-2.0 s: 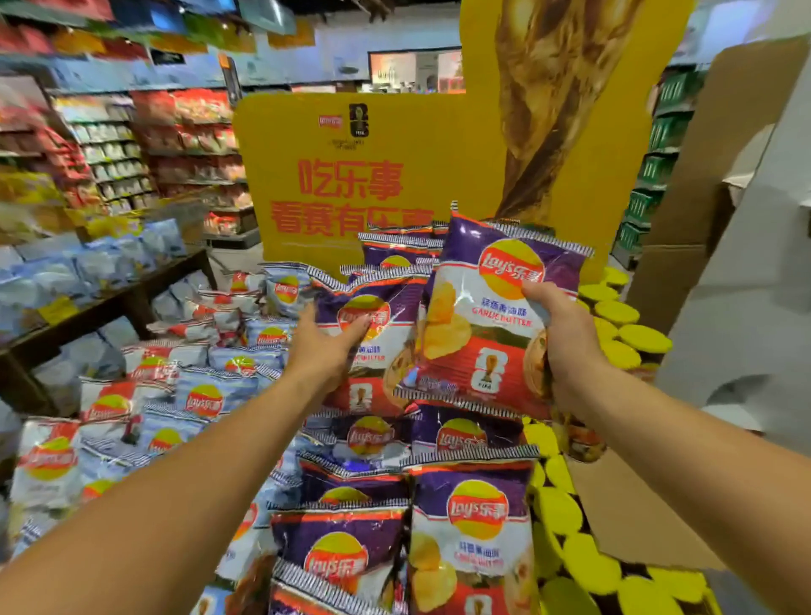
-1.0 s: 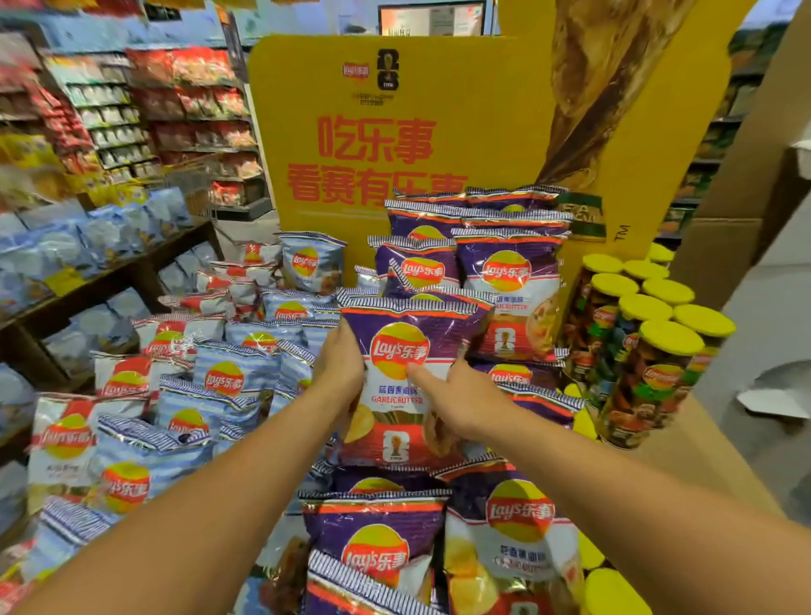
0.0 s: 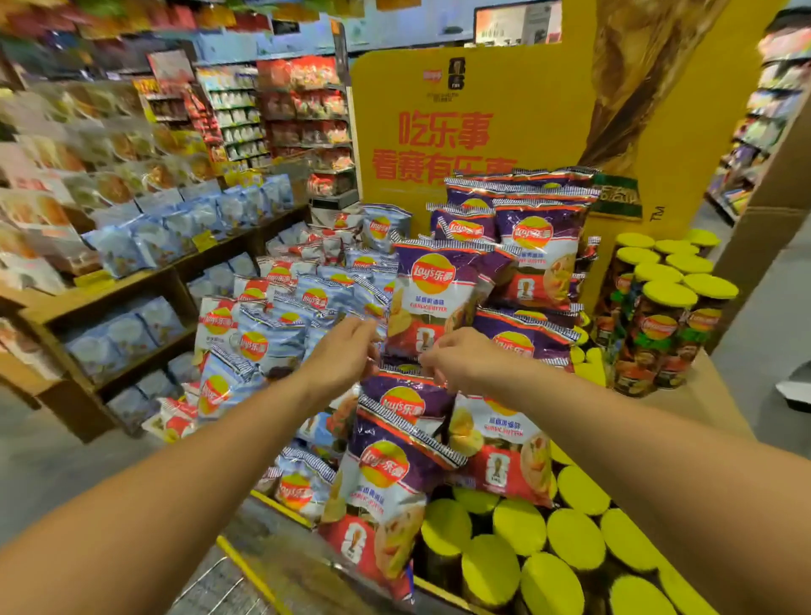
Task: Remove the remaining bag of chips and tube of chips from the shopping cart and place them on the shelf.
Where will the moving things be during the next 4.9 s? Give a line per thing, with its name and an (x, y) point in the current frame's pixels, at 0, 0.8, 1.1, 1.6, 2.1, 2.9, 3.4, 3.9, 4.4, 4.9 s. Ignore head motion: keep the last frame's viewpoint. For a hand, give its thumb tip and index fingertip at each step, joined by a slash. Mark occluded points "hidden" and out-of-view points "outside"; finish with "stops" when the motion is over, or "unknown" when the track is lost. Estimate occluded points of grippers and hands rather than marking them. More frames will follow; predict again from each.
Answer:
purple Lay's garlic butter chip bag: hidden outside outside outside outside outside outside outside (299, 510) (358, 462)
purple Lay's garlic butter chip bag: hidden outside outside outside outside outside outside outside (370, 463) (558, 463)
left hand: (373, 318)/(379, 340) outside outside outside outside outside unknown
right hand: (423, 357)/(431, 372) outside outside outside outside outside unknown

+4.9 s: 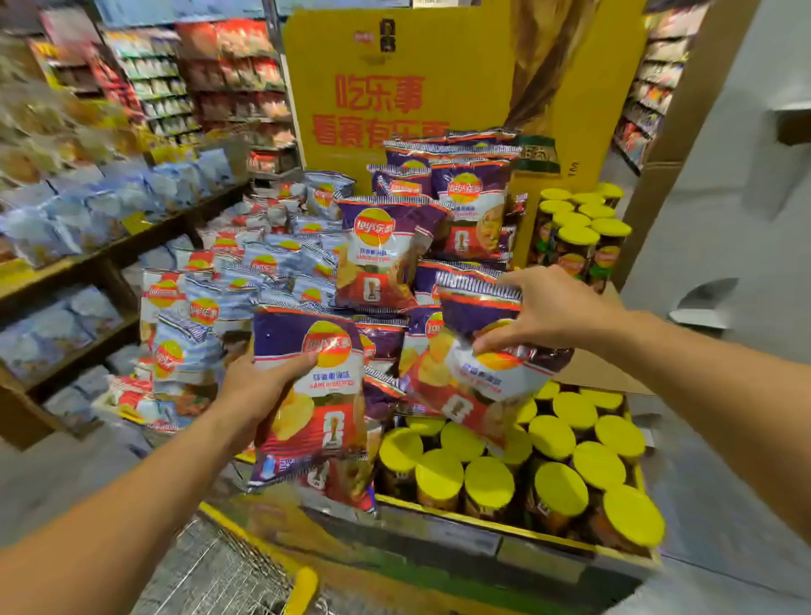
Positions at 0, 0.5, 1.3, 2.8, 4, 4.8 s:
purple Lay's garlic butter chip bag: (314, 393) (315, 378) (306, 374) (472, 203) (459, 216) (459, 216)
purple Lay's garlic butter chip bag: (482, 368) (432, 406) (436, 389) (452, 397) stops
left hand: (319, 358)/(308, 356) (309, 338)/(312, 340) (295, 336)/(296, 336) (400, 220)/(399, 212) (331, 426)/(362, 357) (361, 405)/(363, 334)
right hand: (469, 346)/(496, 291) (407, 396)/(419, 330) (397, 441)/(408, 339) (476, 222)/(490, 221) (354, 347)/(371, 338) (405, 353)/(419, 353)

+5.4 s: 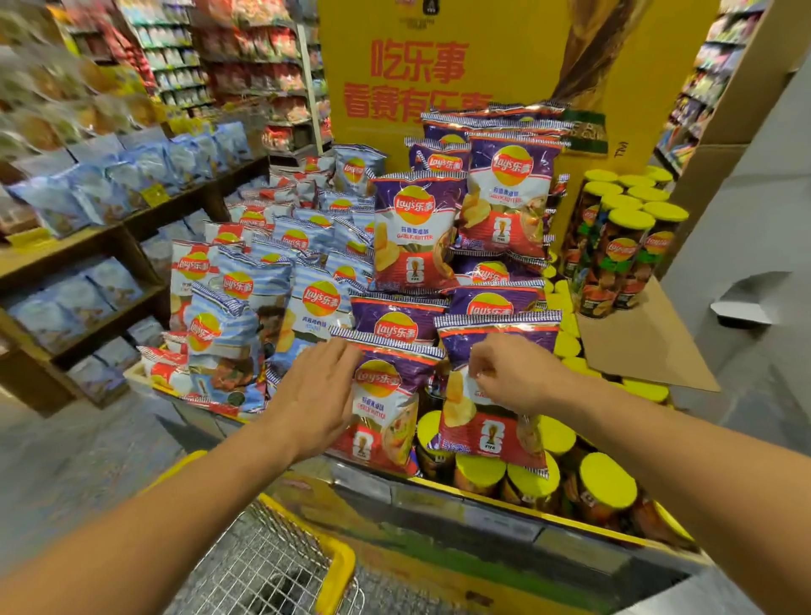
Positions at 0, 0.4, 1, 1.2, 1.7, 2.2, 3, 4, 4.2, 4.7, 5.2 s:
red and black chip tube with yellow lid: hidden hidden outside outside outside outside (304, 531) outside (785, 306) (710, 271) (681, 244)
blue and green chip tube with yellow lid: hidden hidden outside outside outside outside (232, 543) (627, 289) (632, 274) (597, 253) (588, 248)
left hand: (347, 384)/(348, 374) (246, 430)/(252, 412) outside outside outside outside (267, 492)/(264, 477) (670, 268)/(625, 229) (664, 230)/(636, 213) (621, 243)/(598, 212) (601, 246)/(575, 213)
right hand: (479, 370)/(471, 370) (350, 399)/(352, 405) outside outside outside outside (269, 436)/(290, 462) (792, 358)/(786, 338) (771, 323)/(766, 289) (692, 263)/(708, 219) (662, 252)/(690, 219)

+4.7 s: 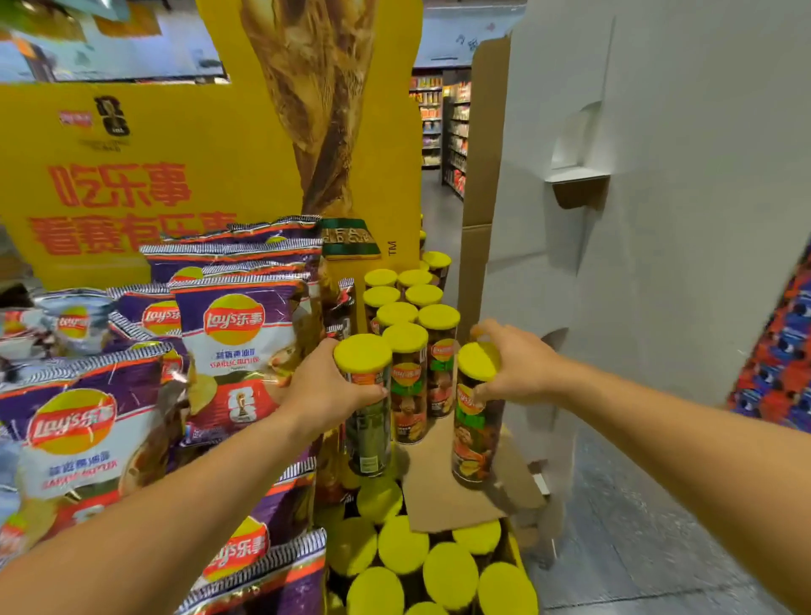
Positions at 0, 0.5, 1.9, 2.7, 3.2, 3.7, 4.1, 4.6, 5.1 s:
red and black chip tube with yellow lid: (478, 416) (449, 385) (455, 364) stops
blue and green chip tube with yellow lid: (367, 406) (370, 385) (364, 379) stops
left hand: (388, 390)/(358, 351) (384, 378)/(349, 342) (326, 465)/(323, 412) unknown
right hand: (466, 397)/(471, 334) (443, 375)/(459, 331) (403, 454)/(402, 454) unknown

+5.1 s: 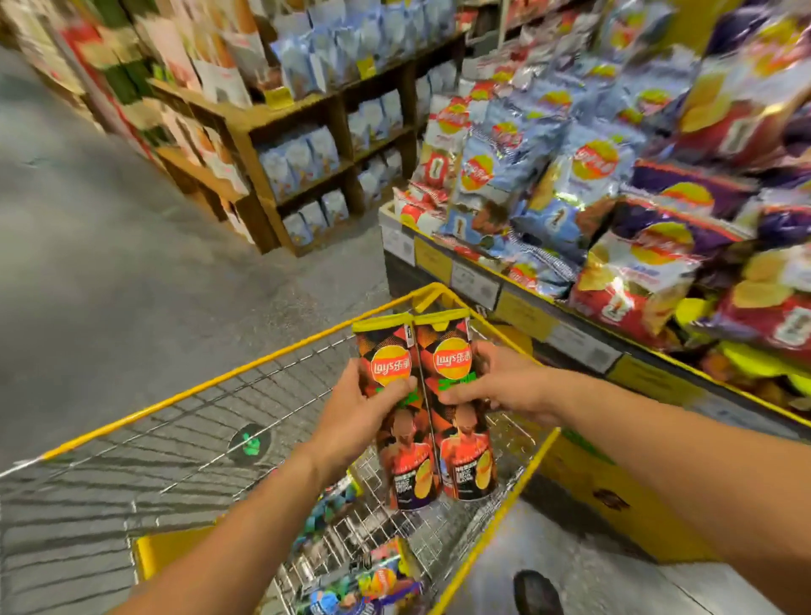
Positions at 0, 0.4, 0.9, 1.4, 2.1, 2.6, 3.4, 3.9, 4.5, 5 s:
red and black chip tube with yellow lid: (398, 412) (595, 344) outside outside outside outside outside stops
red and black chip tube with yellow lid: (456, 406) (656, 361) outside outside outside outside stops
left hand: (419, 381)/(397, 365) (625, 321)/(579, 288) outside outside outside outside outside (528, 290)/(519, 298) (257, 466)/(259, 463) (296, 478)/(282, 450)
right hand: (439, 398)/(441, 364) (635, 353)/(625, 319) outside outside outside outside outside (566, 294)/(587, 295) (364, 441)/(363, 434) (319, 489)/(341, 461)

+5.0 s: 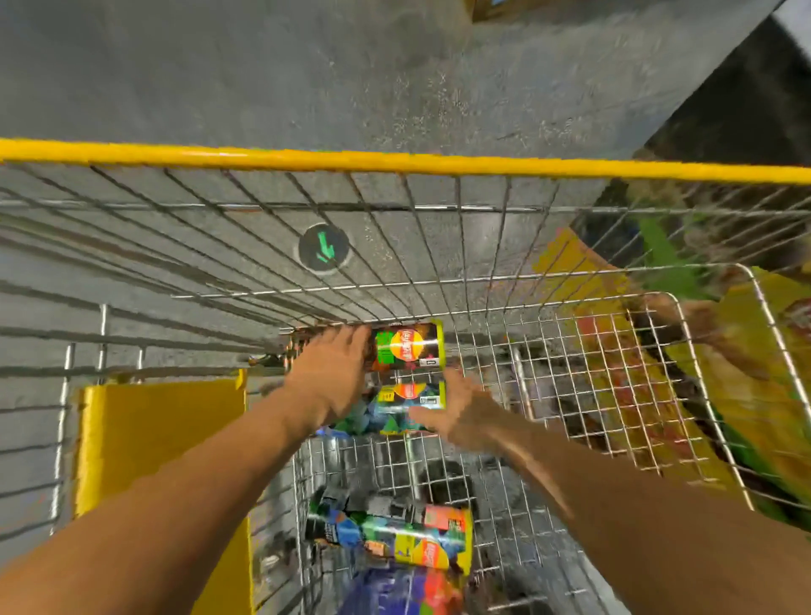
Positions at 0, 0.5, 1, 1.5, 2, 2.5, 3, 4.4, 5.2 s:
red and black chip tube with yellow lid: (374, 347) (390, 387) (632, 422) hidden hidden hidden hidden hidden hidden
blue and green chip tube with yellow lid: (383, 410) (434, 438) outside hidden hidden hidden hidden hidden hidden
left hand: (366, 369)/(361, 316) (442, 420)/(420, 346) unknown
right hand: (392, 416)/(433, 374) (461, 423)/(467, 375) outside unknown

